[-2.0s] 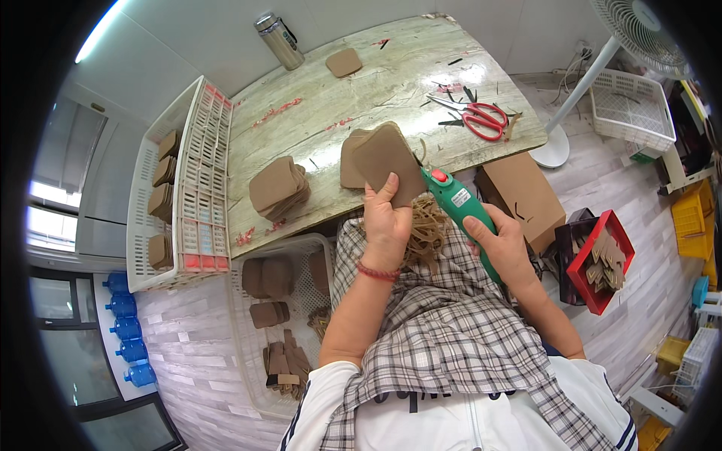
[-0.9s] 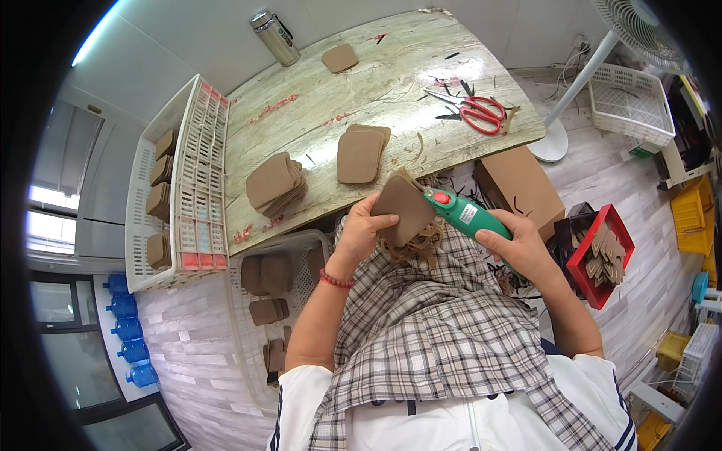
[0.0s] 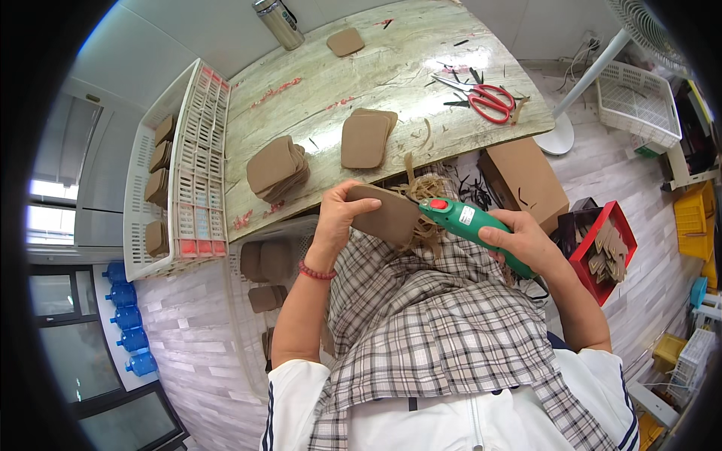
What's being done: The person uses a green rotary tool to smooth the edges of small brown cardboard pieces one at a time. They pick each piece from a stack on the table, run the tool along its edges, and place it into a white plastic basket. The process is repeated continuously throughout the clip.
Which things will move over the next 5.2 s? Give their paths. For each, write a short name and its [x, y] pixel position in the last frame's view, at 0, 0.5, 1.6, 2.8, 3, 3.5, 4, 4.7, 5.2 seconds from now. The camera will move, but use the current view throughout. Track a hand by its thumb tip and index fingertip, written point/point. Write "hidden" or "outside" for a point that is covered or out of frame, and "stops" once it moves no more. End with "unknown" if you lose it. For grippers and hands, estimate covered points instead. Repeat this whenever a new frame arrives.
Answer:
green electric cutter: [467, 222] [460, 224] [462, 209] [460, 184] [446, 179] [426, 177] [422, 169] [431, 211] [425, 211]
brown rounded cardboard piece: [384, 214] [402, 230] [257, 164] [268, 166] stops
brown rounded cardboard piece: [364, 140] [364, 140] [364, 140] [347, 115] [330, 116] [331, 131] [345, 162] [348, 198] [354, 213]
left hand: [378, 202]/[373, 192] [400, 219]/[398, 206] [244, 163]/[233, 157] [360, 128]/[342, 114] [341, 129]/[325, 117] [341, 147]/[328, 129] [353, 179]/[338, 160] [342, 214]/[339, 183] [342, 221]/[338, 204]
right hand: [481, 232]/[478, 234] [472, 234]/[470, 231] [475, 223]/[472, 218] [467, 204]/[465, 193] [454, 202]/[452, 189] [435, 202]/[434, 186] [434, 193]/[430, 184] [444, 235]/[446, 211] [439, 228]/[438, 217]

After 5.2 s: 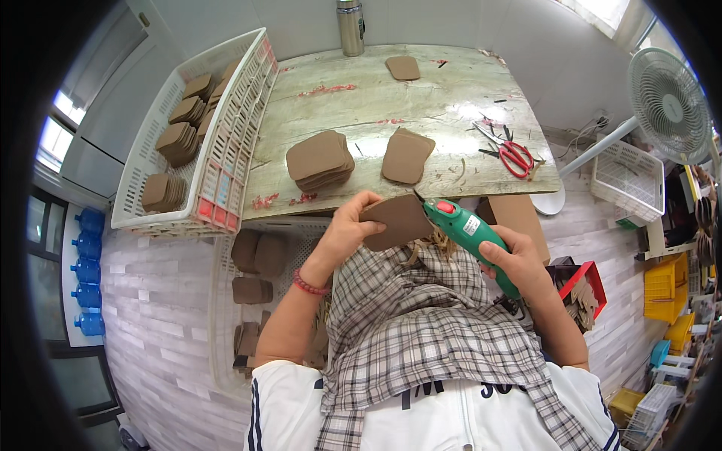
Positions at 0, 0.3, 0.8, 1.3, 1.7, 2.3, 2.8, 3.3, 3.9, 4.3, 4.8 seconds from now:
green electric cutter: [468, 231] [465, 236] [458, 245] [448, 241] [463, 222] [488, 229] [486, 219] [488, 205] [499, 190] stops
brown rounded cardboard piece: [396, 221] [373, 221] [382, 235] [393, 250] [323, 168] [319, 154] stops
brown rounded cardboard piece: [406, 158] [406, 158] [406, 158] [406, 158] [406, 158] [406, 158] [405, 141] [418, 129] [443, 156] [437, 156] [443, 167]
left hand: [383, 226]/[384, 209] [363, 214]/[358, 201] [377, 226]/[377, 213] [390, 245]/[396, 224] [319, 166]/[310, 139] [401, 165]/[375, 151] [409, 151]/[398, 148] [420, 141]/[408, 125] [446, 169]/[436, 150] [441, 170]/[431, 150] [448, 180]/[439, 160]
right hand: [481, 245]/[474, 239] [479, 248]/[471, 250] [470, 258]/[466, 251] [460, 256]/[455, 249] [472, 234]/[466, 234] [495, 242]/[489, 243] [491, 233]/[486, 231] [493, 222]/[488, 213] [505, 209]/[497, 204] stops

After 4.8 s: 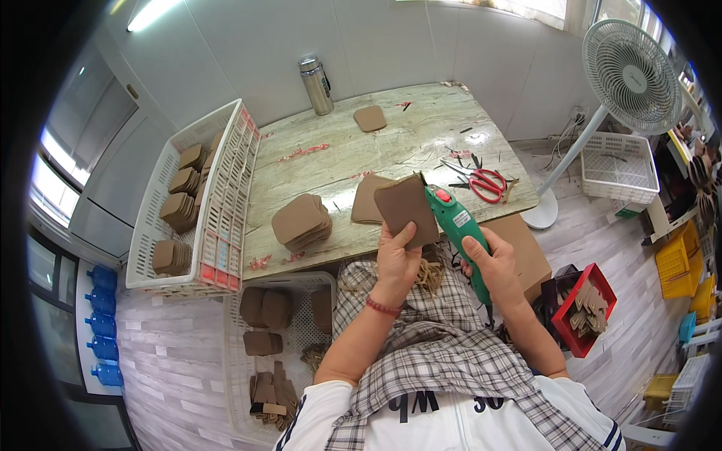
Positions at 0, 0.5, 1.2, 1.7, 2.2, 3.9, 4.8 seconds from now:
green electric cutter: [459, 224] [467, 232] [473, 258] [464, 255] [462, 265] [465, 254] [463, 263]
brown rounded cardboard piece: [406, 212] [401, 222] [400, 241] [407, 257] [381, 254] [290, 214] [297, 217]
left hand: [412, 224]/[402, 206] [402, 233]/[396, 214] [392, 251]/[396, 227] [397, 264]/[402, 243] [374, 243]/[371, 231] [282, 209]/[273, 206] [381, 211]/[359, 202]
right hand: [465, 239]/[460, 238] [477, 244]/[471, 245] [484, 272]/[481, 266] [473, 266]/[469, 267] [472, 275]/[469, 278] [474, 263]/[471, 268] [472, 273]/[470, 275]

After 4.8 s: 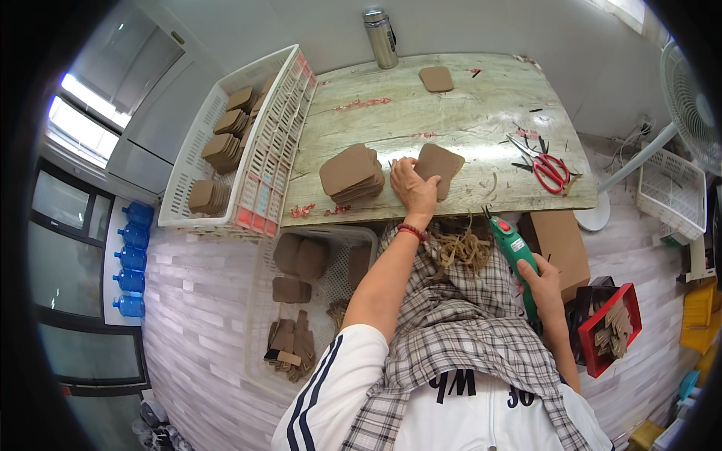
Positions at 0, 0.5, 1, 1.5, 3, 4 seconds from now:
green electric cutter: [514, 249] [507, 237] [525, 241] [525, 247] [525, 217] [528, 244]
brown rounded cardboard piece: [437, 169] [433, 167] [447, 181] [442, 182] [472, 176] [465, 211]
left hand: [437, 176]/[416, 163] [430, 174]/[421, 163] [457, 205]/[457, 202] [431, 195]/[424, 175] [479, 192]/[470, 172] [456, 218]/[462, 200]
right hand: [520, 262]/[517, 264] [510, 250]/[507, 250] [527, 254]/[523, 252] [526, 260]/[524, 257] [529, 232]/[522, 226] [533, 262]/[532, 252]

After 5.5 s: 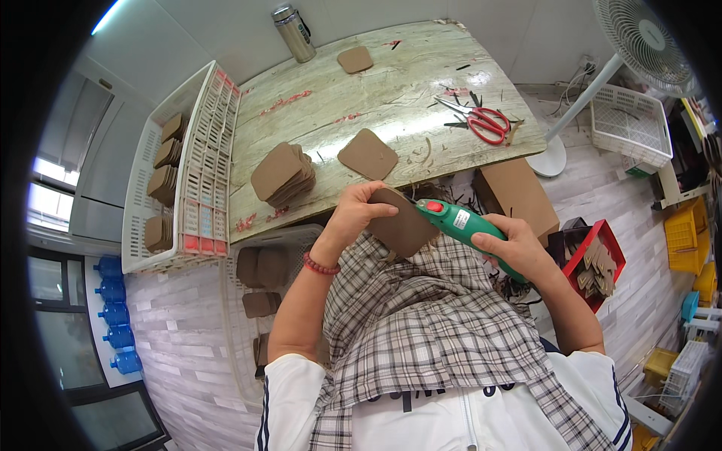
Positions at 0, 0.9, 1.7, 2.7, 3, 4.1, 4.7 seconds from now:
green electric cutter: [463, 224] [452, 219] [479, 216] [458, 200] [456, 198] [482, 188] [474, 212]
brown rounded cardboard piece: [400, 222] [331, 197] [276, 170] stops
brown rounded cardboard piece: [368, 156] [368, 156] [369, 157] [359, 149] [368, 141] [408, 168] [408, 199]
left hand: [394, 209]/[397, 199] [316, 187]/[312, 174] [374, 171]/[348, 148] [364, 159]/[356, 150] [371, 155]/[363, 142] [409, 181]/[402, 163] [400, 209]/[405, 188]
right hand: [474, 239]/[471, 235] [465, 232]/[464, 231] [487, 228]/[484, 228] [464, 215]/[462, 209] [461, 214]/[460, 214] [489, 203]/[484, 199] [482, 232]/[482, 217]

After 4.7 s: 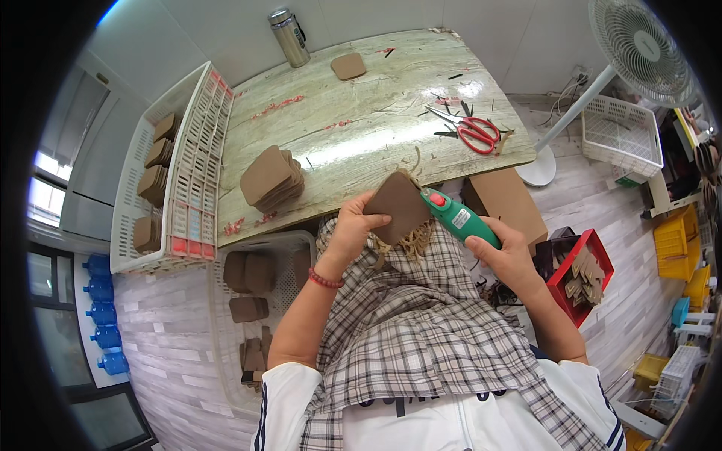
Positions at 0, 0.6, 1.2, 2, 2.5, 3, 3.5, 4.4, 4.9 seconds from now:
green electric cutter: [461, 221] [457, 230] [447, 241] [439, 223] [442, 223] [439, 227] [426, 210] [393, 163] [446, 184]
brown rounded cardboard piece: [396, 207] [367, 216] [372, 236] [266, 201] [279, 172] [292, 187] hidden hidden hidden
stack of brown cardboard pieces: [272, 180] [272, 180] [272, 180] [272, 180] [284, 179] [294, 191] [299, 178] [306, 160] [223, 282]
left hand: [388, 217]/[393, 197] [358, 212]/[353, 198] [367, 227]/[366, 213] [252, 202]/[248, 189] [270, 178]/[266, 157] [286, 193]/[279, 160] [297, 194]/[287, 139] [295, 166]/[286, 124] [225, 290]/[210, 258]
right hand: [469, 241]/[469, 226] [469, 243]/[463, 242] [458, 255]/[455, 249] [450, 232]/[449, 239] [451, 233]/[450, 236] [447, 236]/[447, 237] [436, 222]/[436, 225] [397, 170]/[404, 178] [457, 189]/[459, 202]

